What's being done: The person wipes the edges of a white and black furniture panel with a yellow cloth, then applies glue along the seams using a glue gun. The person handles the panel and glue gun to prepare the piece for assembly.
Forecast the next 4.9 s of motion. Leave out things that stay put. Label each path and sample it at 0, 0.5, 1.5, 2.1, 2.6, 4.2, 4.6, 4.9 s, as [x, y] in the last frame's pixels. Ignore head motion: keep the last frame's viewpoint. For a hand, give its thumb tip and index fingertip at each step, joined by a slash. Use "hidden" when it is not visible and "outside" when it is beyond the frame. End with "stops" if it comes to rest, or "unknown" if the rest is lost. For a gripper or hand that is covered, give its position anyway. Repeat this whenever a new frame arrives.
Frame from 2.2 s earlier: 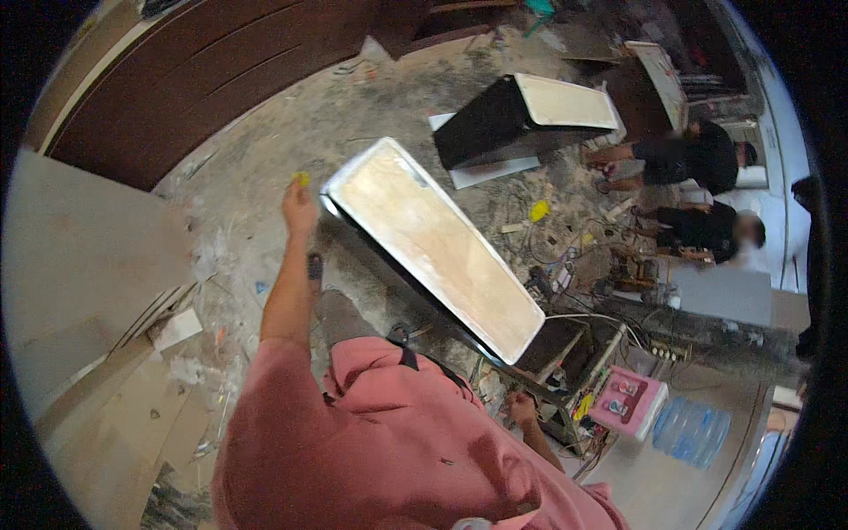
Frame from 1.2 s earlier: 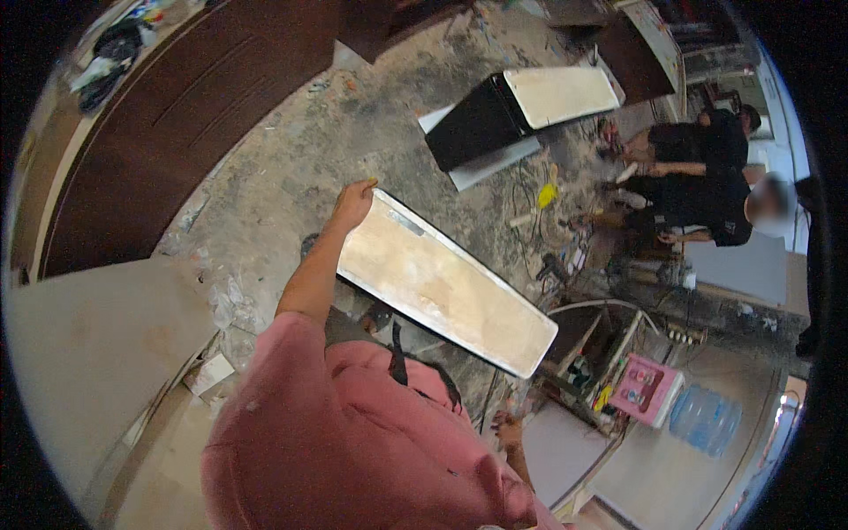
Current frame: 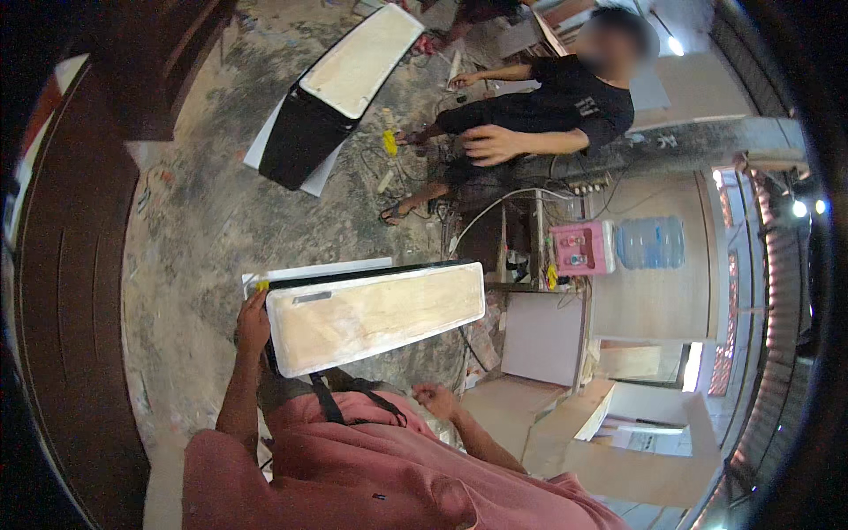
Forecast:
yellow cloth: [262, 285] [253, 317] [257, 342] [257, 326] [276, 378] hidden hidden hidden
left hand: [260, 310]/[264, 289] [257, 343]/[257, 322] [254, 352]/[248, 347] [255, 331]/[263, 328] [263, 366]/[266, 364] [326, 265]/[310, 276] [377, 256]/[361, 264] [439, 246]/[429, 253]
right hand: [417, 394]/[415, 391] [407, 294]/[405, 291] [427, 372]/[425, 369] [425, 409]/[426, 409] [444, 381]/[440, 379] [424, 399]/[423, 392] [448, 400]/[446, 399] [478, 403]/[474, 402]

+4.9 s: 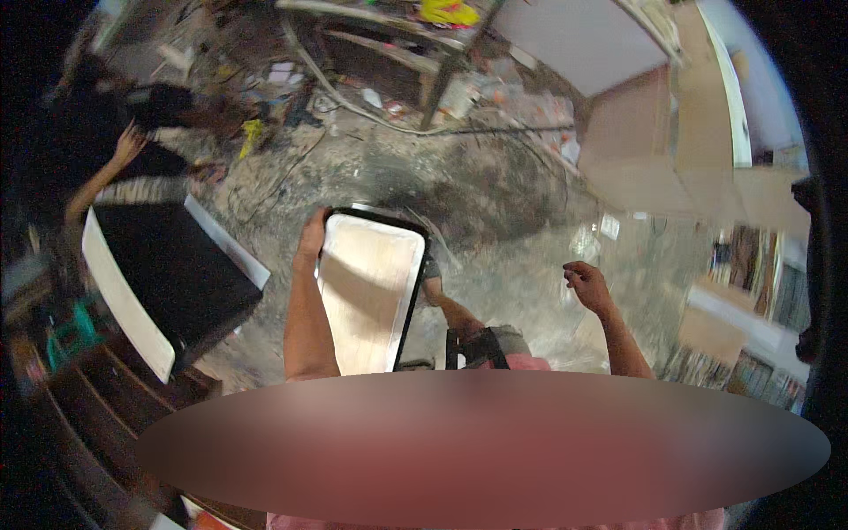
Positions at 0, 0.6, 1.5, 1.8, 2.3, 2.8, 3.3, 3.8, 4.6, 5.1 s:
yellow cloth: hidden [414, 228] [393, 307] [372, 396] [384, 296] [357, 432] [378, 443] [403, 455] [386, 363] [379, 359]
left hand: [321, 210]/[333, 212] [423, 259]/[413, 257] [390, 340]/[385, 323] [374, 416]/[374, 402] [380, 336]/[375, 324] [355, 449]/[350, 446] [350, 457]/[349, 455] [391, 454]/[394, 440] [384, 347]/[379, 316] [377, 369]/[377, 330]
right hand: [566, 276]/[564, 271] [499, 318]/[496, 316] [499, 327]/[495, 326] [505, 354]/[503, 353] [502, 422]/[499, 420] [506, 389]/[504, 385] [479, 450]/[478, 449] [447, 464]/[446, 450] [371, 382]/[378, 364] [377, 378]/[377, 361]

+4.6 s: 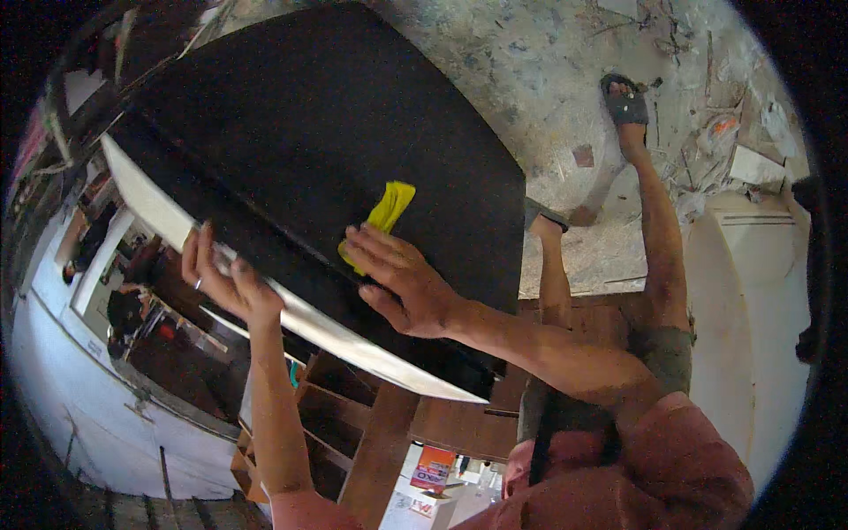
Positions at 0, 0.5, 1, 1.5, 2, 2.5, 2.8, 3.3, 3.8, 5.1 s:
yellow cloth: [382, 219] [382, 214] [471, 102] [479, 99] [464, 115] [442, 140] [378, 276] [625, 261] hidden hidden
left hand: [235, 257]/[203, 222] [243, 305]/[186, 260] [232, 291]/[179, 250] [225, 286]/[179, 241] [221, 306]/[179, 260] [241, 308]/[197, 266] [243, 277]/[209, 240] [311, 245]/[258, 224] [587, 366]/[576, 348] [678, 334]/[679, 324]
right hand: [367, 276]/[356, 239] [390, 254]/[371, 225] [442, 102]/[445, 93] [444, 94]/[450, 91] [445, 96]/[450, 89] [409, 171]/[413, 138] [396, 331]/[373, 317] [638, 250]/[630, 244] unknown

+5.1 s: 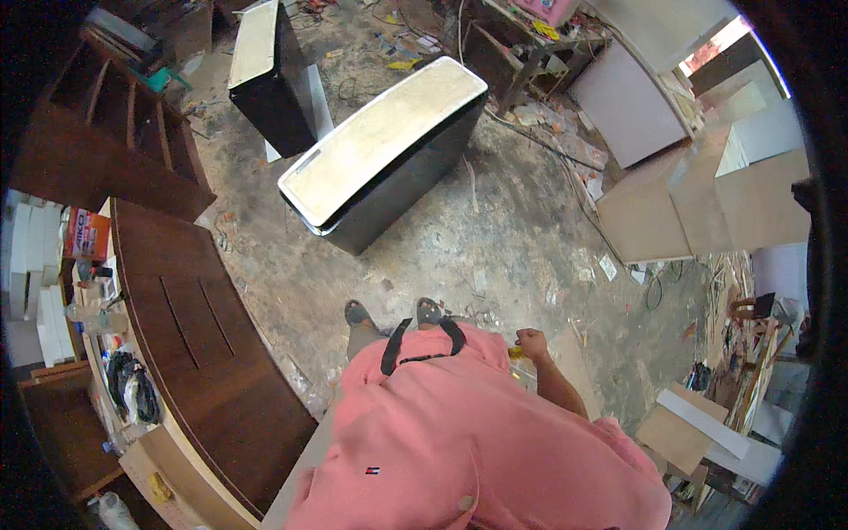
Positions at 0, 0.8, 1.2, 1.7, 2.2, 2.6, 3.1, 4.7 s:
yellow cloth: [515, 352] [493, 323] [491, 344] [505, 328] [515, 311] [507, 306] [342, 287] [88, 363]
left hand: [350, 384]/[351, 384] [343, 370]/[344, 367] [332, 370]/[333, 373] [353, 355]/[350, 351] [367, 370]/[365, 368] [367, 359]/[365, 359] [338, 309]/[322, 294] [93, 362]/[100, 371]
right hand: [514, 333]/[513, 334] [498, 311]/[496, 311] [496, 330]/[495, 331] [505, 314]/[503, 317] [513, 295]/[511, 298] [503, 295]/[503, 294] [335, 268]/[332, 270] [276, 195]/[276, 200]

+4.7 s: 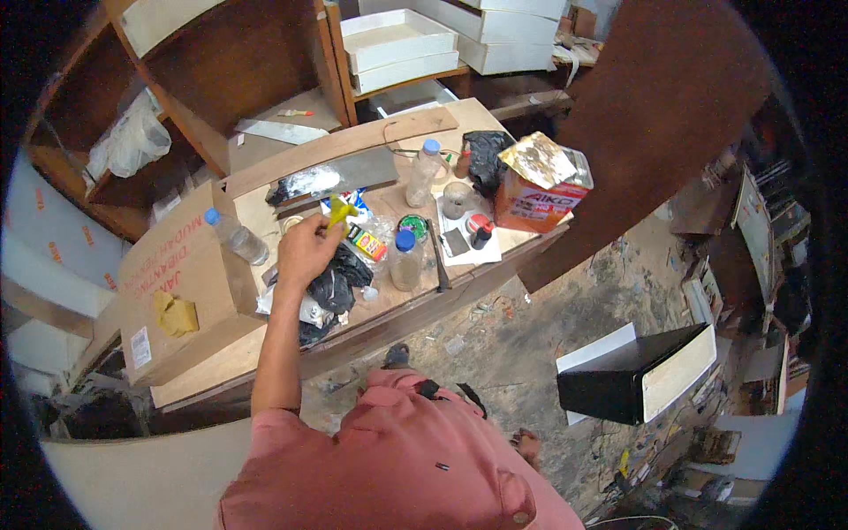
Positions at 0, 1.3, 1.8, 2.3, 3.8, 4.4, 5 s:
yellow cloth: [338, 212] hidden [357, 250] [357, 250] hidden hidden hidden
black glue bottle with red nozzle: [481, 236] [481, 236] [436, 223] [443, 224] [626, 497] [670, 463] [695, 451]
left hand: [340, 228]/[327, 230] [437, 242]/[445, 219] [447, 231]/[419, 210] [453, 231]/[436, 216] [602, 379]/[597, 376] [611, 332]/[606, 331] [606, 403]/[599, 398]
right hand: [523, 431]/[518, 427] [476, 430]/[470, 431] [514, 450]/[509, 449] [484, 463]/[478, 464] [622, 502]/[621, 498] [668, 465]/[665, 464] [697, 451]/[692, 449]

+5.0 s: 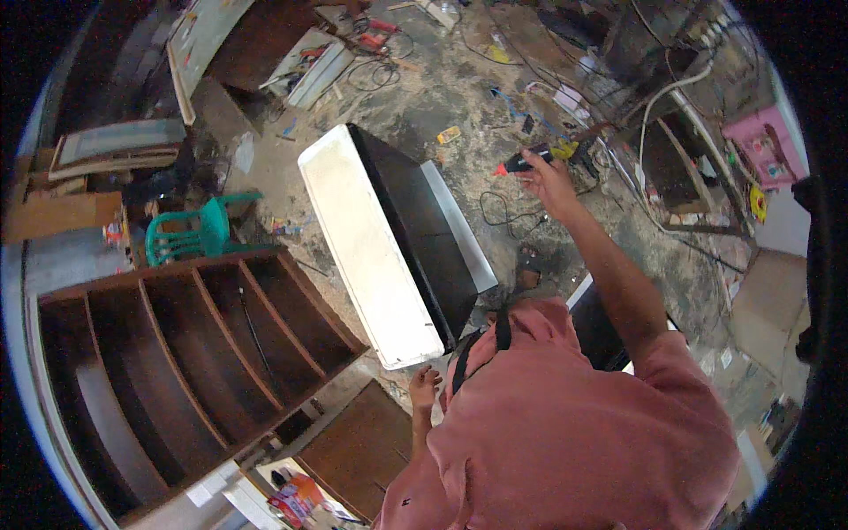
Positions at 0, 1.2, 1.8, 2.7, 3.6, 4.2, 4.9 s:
black glue bottle with red nozzle: [526, 160] [422, 120] [374, 108] [361, 105] [357, 105] [364, 105] [380, 116]
left hand: [435, 373]/[433, 369] [365, 192]/[352, 178] [364, 191]/[355, 177] stops
right hand: [527, 156]/[523, 157] [426, 118]/[423, 124] [371, 105]/[371, 108] [356, 108]/[355, 107] [350, 107]/[353, 110] [356, 107]/[360, 111] [370, 117]/[377, 119]

